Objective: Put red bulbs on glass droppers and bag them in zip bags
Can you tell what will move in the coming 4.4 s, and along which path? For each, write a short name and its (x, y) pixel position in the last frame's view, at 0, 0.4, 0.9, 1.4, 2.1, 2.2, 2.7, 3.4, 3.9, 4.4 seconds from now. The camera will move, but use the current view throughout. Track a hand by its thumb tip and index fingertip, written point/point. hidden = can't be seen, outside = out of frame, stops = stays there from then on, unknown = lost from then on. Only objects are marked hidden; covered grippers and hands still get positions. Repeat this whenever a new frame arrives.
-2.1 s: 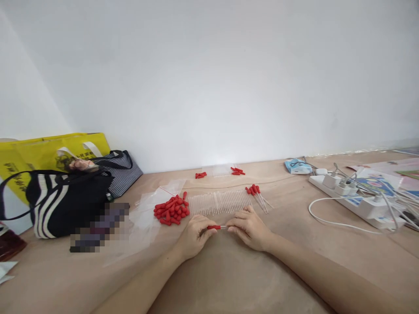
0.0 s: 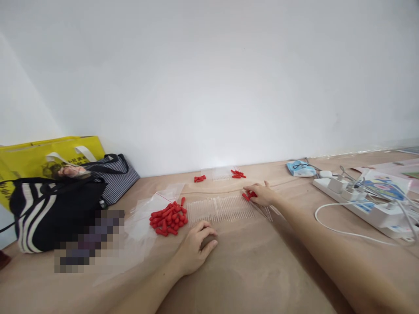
red rubber bulb: (251, 194) (233, 205) (225, 235) (220, 231) (215, 233) (215, 233) (215, 234) (206, 232) (209, 232) (210, 230)
left hand: (215, 242)/(219, 240) (215, 238)/(217, 236) (219, 245)/(228, 235) (222, 248)/(229, 241) (214, 238)/(219, 241) (214, 237)/(219, 240) (213, 237)/(218, 242) (208, 234)/(214, 231) (213, 233)/(216, 233) (214, 233)/(216, 232)
right hand: (252, 198)/(243, 190) (235, 210)/(231, 193) (248, 205)/(250, 206) (253, 202)/(259, 209) (252, 202)/(256, 206) (252, 204)/(256, 208) (252, 202)/(254, 207) (238, 234)/(234, 232) (227, 234)/(231, 233) (229, 229)/(232, 231)

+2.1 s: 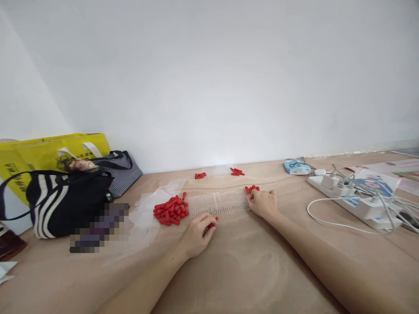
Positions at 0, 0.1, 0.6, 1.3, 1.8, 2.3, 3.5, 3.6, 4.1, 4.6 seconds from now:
red rubber bulb: (213, 222) (214, 223) (214, 224) (206, 223) (208, 222) (209, 221) (212, 229) (212, 230) (215, 232) (214, 228)
clear glass dropper tube: hidden hidden hidden (224, 222) (222, 224) (222, 220) (222, 228) stops
left hand: (213, 227)/(218, 230) (213, 226)/(218, 229) (212, 226)/(217, 230) (207, 223)/(213, 221) (212, 223)/(215, 223) (213, 223)/(215, 222) (217, 230)/(217, 235) (218, 230)/(217, 235) (220, 233)/(219, 239) (216, 228)/(219, 232)
right hand: (249, 196)/(253, 200) (249, 198)/(253, 203) (249, 197)/(251, 202) (235, 224)/(232, 223) (225, 225)/(229, 224) (227, 220)/(229, 222) (226, 227)/(226, 232) (227, 227)/(226, 232) (224, 230)/(226, 237) (226, 227)/(225, 231)

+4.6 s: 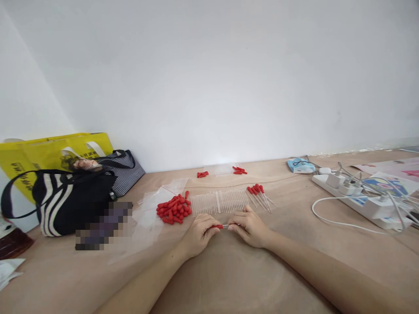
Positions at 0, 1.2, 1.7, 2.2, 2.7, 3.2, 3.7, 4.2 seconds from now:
red rubber bulb: (218, 227) (250, 190) stops
clear glass dropper tube: (227, 227) (256, 199) stops
red rubber bulb: (187, 194) (187, 194) (194, 201) (202, 209) (210, 218) (208, 228) (212, 223) (211, 224)
left hand: (220, 227)/(222, 231) (214, 224)/(217, 220) (196, 201)/(195, 202) (191, 186)/(189, 183) (207, 218)/(211, 217) (213, 229)/(216, 228) (215, 225)/(216, 227) (216, 225)/(220, 226)
right hand: (230, 226)/(229, 230) (256, 196)/(258, 198) (252, 197)/(249, 196) (236, 221)/(239, 222) (229, 226)/(232, 225) (236, 218)/(235, 219) (233, 224)/(227, 226) (231, 228)/(226, 229)

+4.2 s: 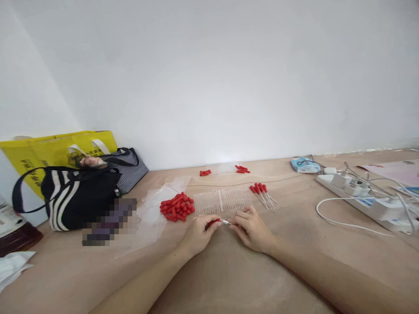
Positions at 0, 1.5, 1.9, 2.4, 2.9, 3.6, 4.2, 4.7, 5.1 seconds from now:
red rubber bulb: (214, 222) (216, 229) (250, 187) stops
clear glass dropper tube: (228, 222) (228, 228) (257, 197) hidden hidden hidden (257, 201) stops
red rubber bulb: hidden hidden hidden hidden hidden hidden (176, 189) (209, 224) (210, 223)
clear glass dropper tube: hidden hidden hidden hidden hidden (234, 204) (232, 224) stops
left hand: (219, 223)/(223, 224) (220, 231)/(222, 231) (217, 230)/(221, 219) (217, 230)/(221, 227) (217, 230)/(220, 228) (180, 192)/(179, 192) (184, 187)/(182, 190) (214, 228)/(214, 223) (212, 224)/(214, 225)
right hand: (233, 226)/(229, 227) (233, 231)/(229, 230) (256, 196)/(257, 195) (254, 196)/(254, 198) (253, 195)/(253, 199) (242, 205)/(244, 206) (238, 225)/(242, 224) (234, 229)/(237, 224) (236, 222)/(238, 224)

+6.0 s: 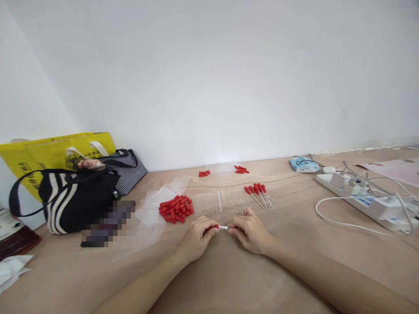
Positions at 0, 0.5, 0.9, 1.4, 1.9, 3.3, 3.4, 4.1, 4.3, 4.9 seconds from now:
red rubber bulb: (214, 227) (216, 230) (216, 229) (216, 228) (250, 187) hidden hidden hidden hidden hidden
clear glass dropper tube: (227, 228) (227, 230) (225, 229) (227, 228) (256, 196) hidden hidden hidden hidden hidden
red rubber bulb: hidden hidden hidden hidden hidden hidden hidden (173, 202) (212, 224) (217, 223)
left hand: (218, 228)/(220, 232) (221, 232)/(221, 239) (220, 230)/(221, 236) (219, 229)/(224, 231) (219, 233)/(222, 224) (188, 206)/(186, 204) (183, 204)/(180, 202) (181, 200)/(180, 200) (208, 224)/(209, 225) (216, 224)/(219, 227)
right hand: (231, 228)/(232, 233) (231, 230)/(230, 235) (227, 229)/(226, 233) (232, 229)/(233, 232) (256, 193)/(257, 196) (249, 196)/(250, 198) (249, 196)/(250, 198) (242, 222)/(245, 224) (241, 222)/(240, 225) (238, 226)/(234, 228)

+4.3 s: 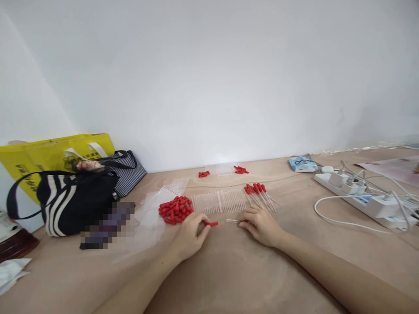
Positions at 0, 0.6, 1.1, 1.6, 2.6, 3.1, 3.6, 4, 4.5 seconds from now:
red rubber bulb: (212, 224) (217, 223) (215, 222) (218, 230) (220, 231) (255, 182) (254, 187) hidden hidden
clear glass dropper tube: (235, 222) (231, 224) (228, 224) (230, 229) (230, 230) (262, 190) (259, 195) hidden hidden
left hand: (208, 224)/(209, 225) (216, 224)/(219, 228) (219, 222)/(222, 226) (223, 230)/(223, 237) (222, 230)/(225, 235) (222, 235)/(224, 229) (221, 235)/(224, 229) (221, 235)/(224, 229) (189, 208)/(189, 207)
right hand: (241, 222)/(240, 225) (238, 226)/(234, 228) (234, 231)/(228, 230) (236, 228)/(233, 233) (234, 232)/(232, 233) (260, 190)/(260, 191) (256, 192)/(256, 194) (250, 197)/(252, 202) (241, 214)/(243, 215)

